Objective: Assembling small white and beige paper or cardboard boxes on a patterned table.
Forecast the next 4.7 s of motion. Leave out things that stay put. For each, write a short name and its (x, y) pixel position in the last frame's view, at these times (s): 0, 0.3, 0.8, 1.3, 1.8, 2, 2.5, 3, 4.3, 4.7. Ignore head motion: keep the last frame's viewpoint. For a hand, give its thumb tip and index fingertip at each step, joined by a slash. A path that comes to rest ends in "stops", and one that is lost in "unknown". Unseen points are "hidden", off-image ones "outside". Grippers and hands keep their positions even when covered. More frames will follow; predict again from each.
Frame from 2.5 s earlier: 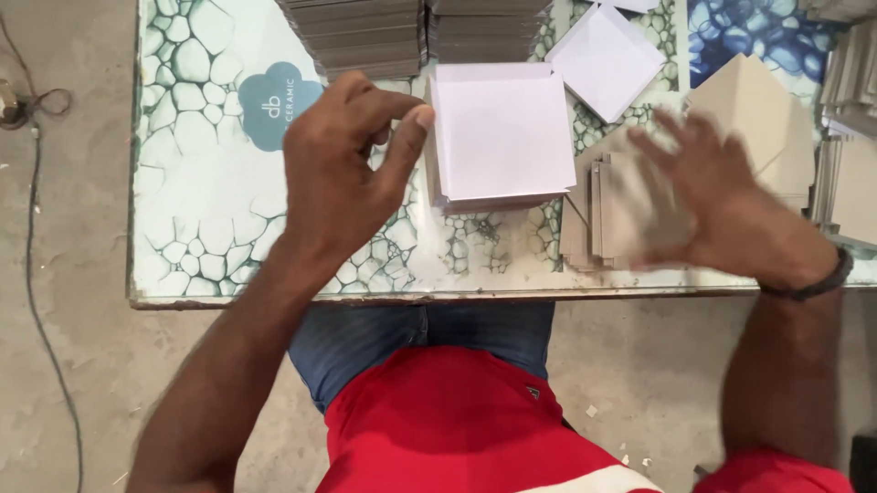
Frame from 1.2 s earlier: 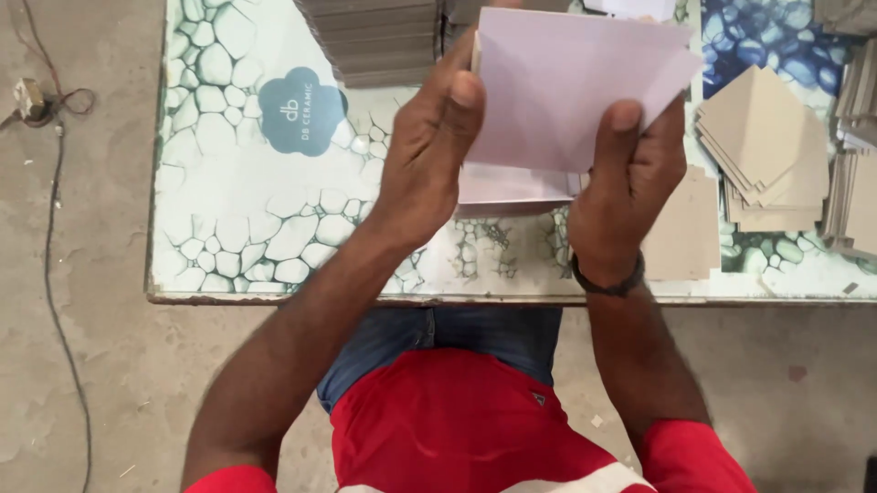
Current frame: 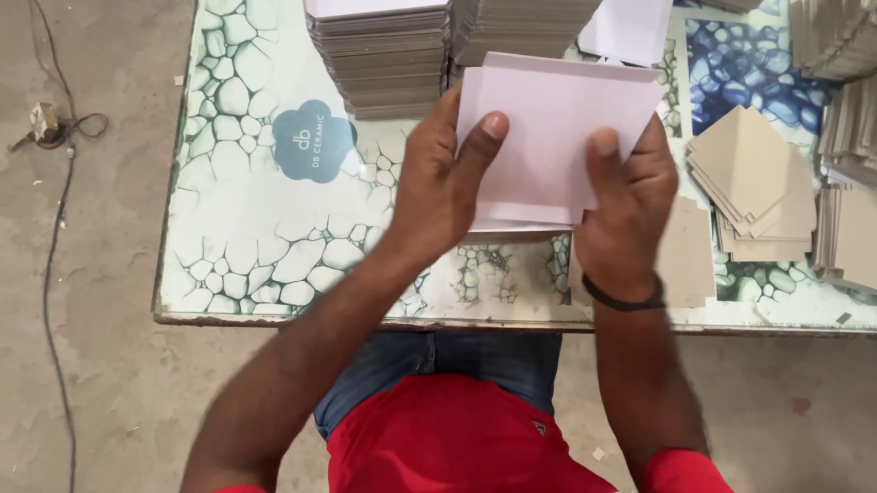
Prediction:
white and beige cardboard box blank: (559, 140) (577, 126) (557, 129) (526, 142) (512, 157) stops
white and beige cardboard box blank: (684, 253) (684, 253) (684, 253) (684, 253) (684, 253) (652, 233) (702, 212) (614, 164) (569, 142) (563, 128)
left hand: (509, 127)/(523, 90) (455, 122)/(482, 54) (481, 119)/(493, 71) (471, 128)/(442, 47) (470, 162)/(459, 139) (429, 151)/(424, 140) (482, 189)/(475, 144) (542, 182)/(553, 148) (520, 136)/(522, 93) (474, 135)/(510, 99)
right hand: (591, 146)/(583, 111) (630, 124)/(663, 59) (628, 135)/(599, 101) (569, 128)/(596, 84) (598, 163)/(594, 139) (621, 268)/(622, 162) (683, 301)/(688, 151) (652, 207)/(609, 124) (576, 153)/(592, 107) (635, 144)/(670, 71)

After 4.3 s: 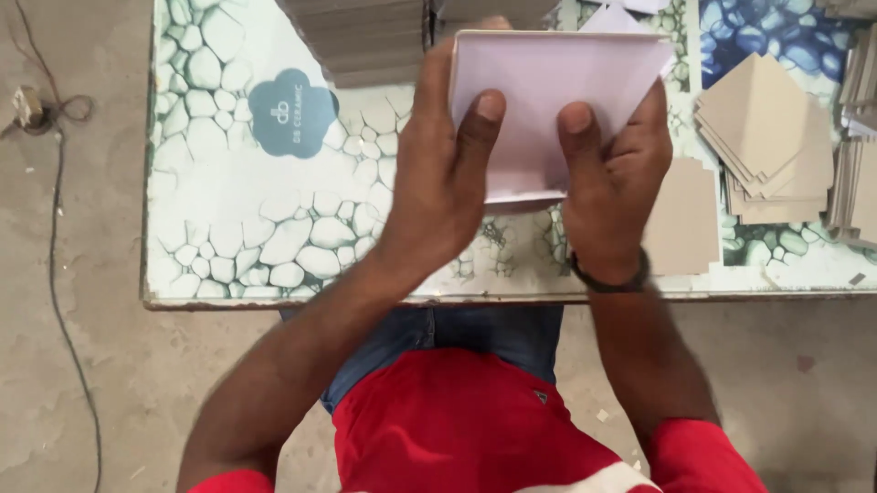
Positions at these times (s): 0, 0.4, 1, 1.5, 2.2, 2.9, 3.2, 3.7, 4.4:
white and beige cardboard box blank: (551, 110) (541, 93) (523, 91) (504, 129) (523, 189) stops
white and beige cardboard box blank: (678, 219) (678, 219) (678, 219) (678, 219) (649, 214) (640, 198) (560, 117) (545, 114) (565, 114)
left hand: (502, 105)/(507, 57) (453, 107)/(493, 65) (488, 82)/(475, 16) (464, 113)/(439, 37) (450, 132)/(430, 74) (613, 199)/(621, 161) (522, 112)/(508, 70) (515, 117)/(501, 62) (476, 144)/(465, 33)
right hand: (567, 122)/(585, 69) (630, 109)/(670, 22) (605, 65)/outside (552, 124)/(572, 77) (639, 281)/(619, 156) (755, 277)/(657, 209) (597, 124)/(592, 82) (608, 103)/(576, 87) (607, 123)/(667, 47)

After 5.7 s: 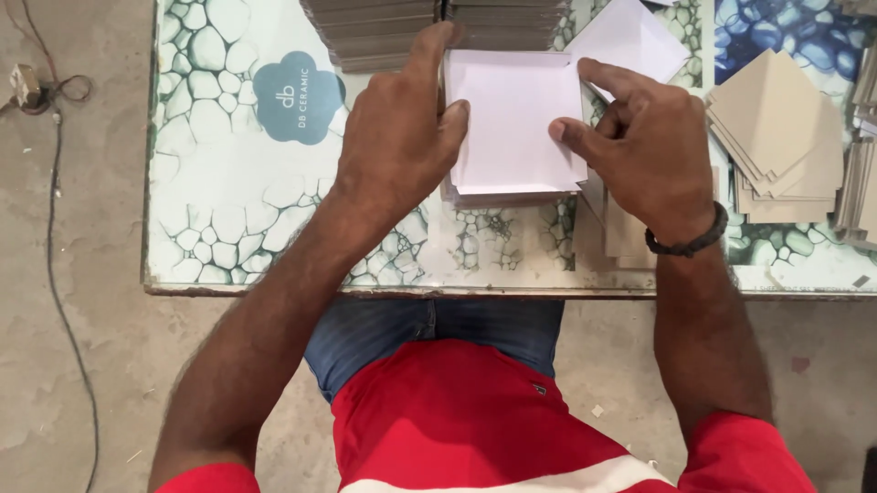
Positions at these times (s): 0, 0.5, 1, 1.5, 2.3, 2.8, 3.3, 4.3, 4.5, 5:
white and beige cardboard box blank: (633, 240) (633, 240) (663, 207) (674, 192) (586, 77) (566, 122) (598, 81) (521, 122) stops
left hand: (463, 106)/(445, 21) (491, 146)/(479, 90) (495, 136)/(483, 79) (645, 216)/(673, 148) (496, 85)/(533, 29) (454, 58)/(505, 5) (519, 124)/(481, 38) (473, 102)/(450, 22) (495, 116)/(479, 51) (511, 163)/(497, 92)
right hand: (559, 127)/(591, 67) (592, 128)/(598, 90) (634, 278)/(627, 143) (809, 236)/(676, 176) (692, 94)/(630, 24) (674, 63)/(691, 18) (664, 111)/(711, 29) (566, 102)/(591, 58) (553, 114)/(585, 42) (621, 175)/(637, 93)

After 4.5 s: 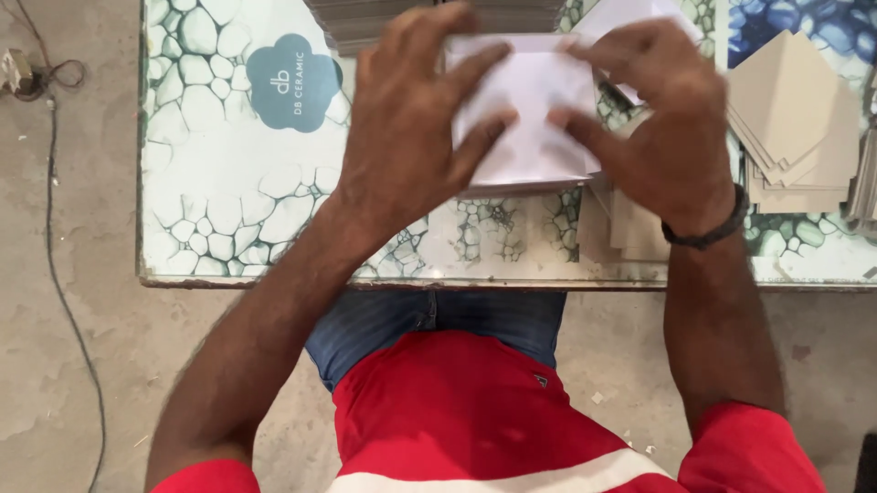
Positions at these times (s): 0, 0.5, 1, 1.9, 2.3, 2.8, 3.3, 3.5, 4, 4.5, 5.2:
white and beige cardboard box blank: (523, 110) (526, 109) (522, 184) (522, 184) (522, 184) (522, 184) (522, 184) (522, 184) hidden hidden hidden
white and beige cardboard box blank: (641, 230) (641, 230) (686, 176) hidden (576, 104) (562, 131) hidden (568, 89) (531, 108) (517, 107) (476, 70)
white and beige cardboard box blank: hidden hidden hidden (704, 217) (704, 217) (704, 217) (704, 217) (704, 217) (704, 217) (704, 217) (666, 189)
left hand: (495, 105)/(478, 37) (512, 155)/(497, 80) (519, 155)/(504, 70) (482, 67)/outside (479, 85)/(513, 33) (517, 101)/(540, 52) (493, 90)/outside (501, 85)/(505, 8) (470, 81)/outside (487, 134)/(476, 84) (471, 109)/(466, 77)
right hand: (555, 102)/(589, 26) (625, 165)/(642, 80) (675, 258)/(689, 109) (640, 147)/(682, 39) (661, 98)/(615, 94) (655, 71)/(671, 35) (756, 89)/outside (619, 92)/(618, 43) (591, 75)/(624, 16) (568, 123)/(579, 92) (652, 275)/(654, 128)

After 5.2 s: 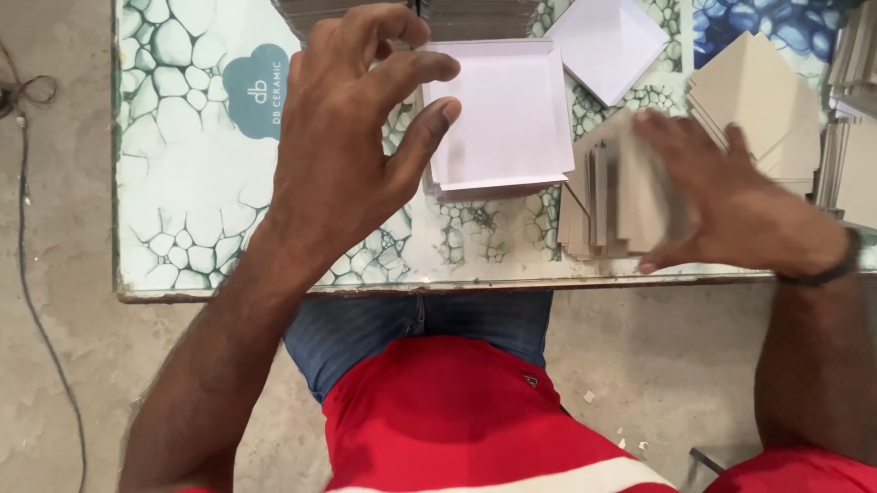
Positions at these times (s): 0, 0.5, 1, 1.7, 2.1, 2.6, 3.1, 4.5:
white and beige cardboard box blank: (647, 189) (676, 256) (598, 114) (558, 58) (573, 110) (571, 101) (514, 95) (510, 120)
white and beige cardboard box blank: hidden hidden hidden (716, 234) (716, 234) (716, 234) (716, 234) (725, 142)
left hand: (449, 114)/(443, 82) (647, 258)/(660, 189) (545, 136)/(539, 70) (428, 91)/(481, 108) (505, 107)/(522, 83) (509, 110)/(530, 42) (454, 80)/outside (542, 202)/(535, 86)
right hand: (638, 273)/(636, 127) (724, 359)/(655, 215) (616, 139)/(616, 86) (609, 133)/(649, 21) (635, 124)/(662, 18) (642, 120)/(623, 74) (573, 78)/(605, 17) (677, 240)/(711, 64)

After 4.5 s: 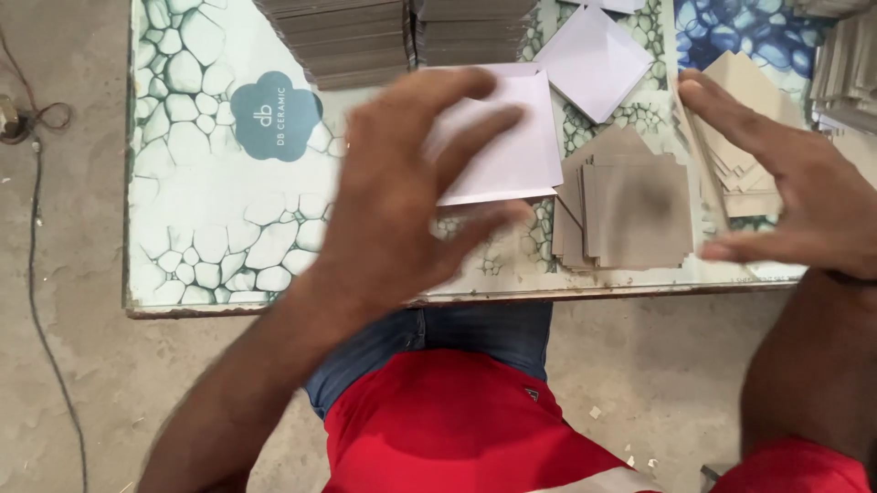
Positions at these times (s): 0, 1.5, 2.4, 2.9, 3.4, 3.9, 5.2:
white and beige cardboard box blank: (704, 162) (537, 194) (516, 130) (497, 127) (500, 132) (494, 135) (494, 135)
white and beige cardboard box blank: (641, 215) (641, 215) (641, 215) (641, 215) (641, 215) (645, 215) (562, 154)
left hand: (532, 220)/(522, 113) (514, 180)/(541, 125) (454, 117)/(419, 31) (437, 103)/(429, 47) (473, 154)/(455, 109) (460, 155)/(443, 100) (497, 166)/(502, 144)
right hand: (668, 254)/(693, 88) (629, 134)/(648, 100) (590, 118)/(621, 62) (549, 125)/(565, 81) (546, 150)/(548, 124) (617, 288)/(596, 156) (657, 172)/(608, 132)

